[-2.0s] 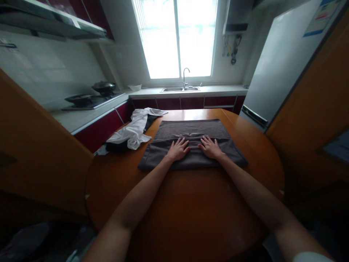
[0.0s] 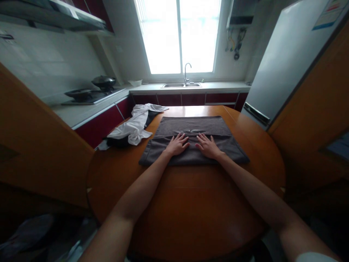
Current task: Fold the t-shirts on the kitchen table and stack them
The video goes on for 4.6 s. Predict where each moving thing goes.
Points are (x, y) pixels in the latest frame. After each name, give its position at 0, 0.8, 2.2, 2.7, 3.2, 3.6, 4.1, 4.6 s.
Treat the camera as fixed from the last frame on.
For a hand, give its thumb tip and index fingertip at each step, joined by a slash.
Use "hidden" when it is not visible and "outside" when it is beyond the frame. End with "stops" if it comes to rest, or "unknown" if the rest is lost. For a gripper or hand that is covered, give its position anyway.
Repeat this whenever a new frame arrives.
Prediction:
left hand: (189, 144)/(189, 137) (195, 145)/(196, 139) (154, 140)/(153, 142) unknown
right hand: (196, 144)/(196, 137) (208, 138)/(210, 132) (232, 139)/(233, 140) (233, 137)/(233, 138) (233, 134)/(234, 135) (210, 143)/(212, 137) (200, 148)/(199, 140) (197, 150)/(197, 142)

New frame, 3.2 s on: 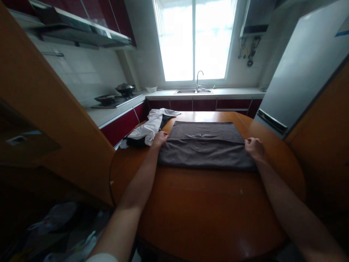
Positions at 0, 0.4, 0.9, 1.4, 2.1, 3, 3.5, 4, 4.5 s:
left hand: (172, 136)/(170, 136) (188, 141)/(185, 136) (205, 152)/(205, 145) (191, 145)/(191, 138) (185, 153)/(186, 146) (200, 173)/(204, 160) (190, 160)/(191, 152) (181, 156)/(180, 147) (163, 165)/(164, 153)
right hand: (245, 141)/(246, 141) (222, 148)/(223, 142) (211, 152)/(211, 144) (208, 154)/(208, 146) (217, 147)/(219, 140) (204, 156)/(206, 147) (210, 152)/(211, 147) (224, 148)/(229, 143) (250, 157)/(249, 150)

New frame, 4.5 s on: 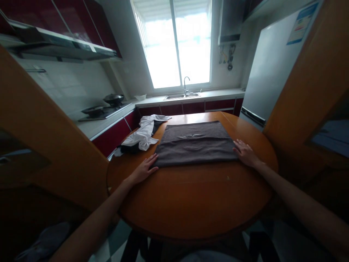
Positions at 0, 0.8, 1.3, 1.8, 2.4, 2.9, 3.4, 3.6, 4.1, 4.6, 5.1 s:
dark gray t-shirt: (195, 143) (196, 143) (194, 157) (194, 163) stops
left hand: (158, 166)/(158, 156) (153, 164)/(160, 162) (138, 178)/(145, 175) (132, 158)/(137, 156) (152, 146)/(153, 146) (156, 146)/(155, 145) (169, 160)/(169, 152) (183, 153)/(183, 145) (193, 152)/(194, 145) stops
right hand: (234, 149)/(234, 143) (242, 155)/(235, 153) (253, 169)/(248, 170) (253, 143)/(251, 144) (227, 139)/(227, 139) (226, 137)/(227, 138) (221, 150)/(221, 143) (206, 146)/(206, 139) (194, 151)/(193, 144) (195, 151)/(194, 144) (196, 150)/(198, 143)

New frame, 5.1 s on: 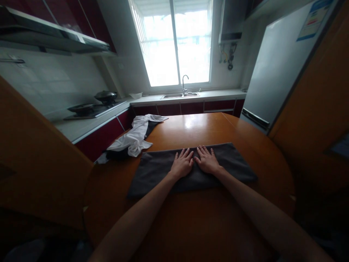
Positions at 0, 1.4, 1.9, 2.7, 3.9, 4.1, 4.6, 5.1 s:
right hand: (196, 157)/(197, 148) (212, 150)/(216, 144) (210, 148)/(211, 142) (234, 143)/(234, 144) (212, 149)/(216, 143) (216, 148)/(220, 143) (216, 148)/(219, 143) (206, 152)/(205, 144)

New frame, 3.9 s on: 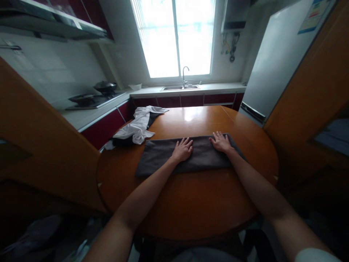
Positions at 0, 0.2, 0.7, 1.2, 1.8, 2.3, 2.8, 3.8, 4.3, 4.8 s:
left hand: (193, 147)/(193, 141) (191, 146)/(190, 140) (164, 139)/(161, 138) (187, 144)/(186, 137) (193, 151)/(194, 144) (193, 159)/(194, 150) (187, 155)/(187, 148) (151, 151)/(144, 152) (155, 151)/(149, 152) (155, 152)/(148, 153)
right hand: (209, 138)/(213, 133) (213, 137)/(217, 133) (213, 138)/(216, 134) (203, 140)/(203, 133) (195, 150)/(194, 144) (195, 150)/(194, 144) (199, 144)/(199, 138) (197, 147)/(197, 140) (196, 148)/(196, 141) (196, 148)/(196, 143)

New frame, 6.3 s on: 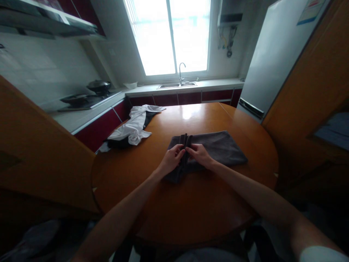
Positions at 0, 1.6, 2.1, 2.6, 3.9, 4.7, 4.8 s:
dark gray t-shirt: (205, 152) (202, 152) (215, 146) (217, 147) (212, 150) stops
left hand: (186, 151)/(185, 148) (178, 146)/(181, 141) (198, 162)/(202, 157) (198, 168)/(206, 157) (206, 143)/(203, 135) (222, 160)/(223, 150) (222, 163)/(224, 152)
right hand: (184, 148)/(184, 150) (196, 138)/(195, 143) (226, 126)/(227, 130) (228, 130)/(230, 134) (217, 133)/(222, 128) stops

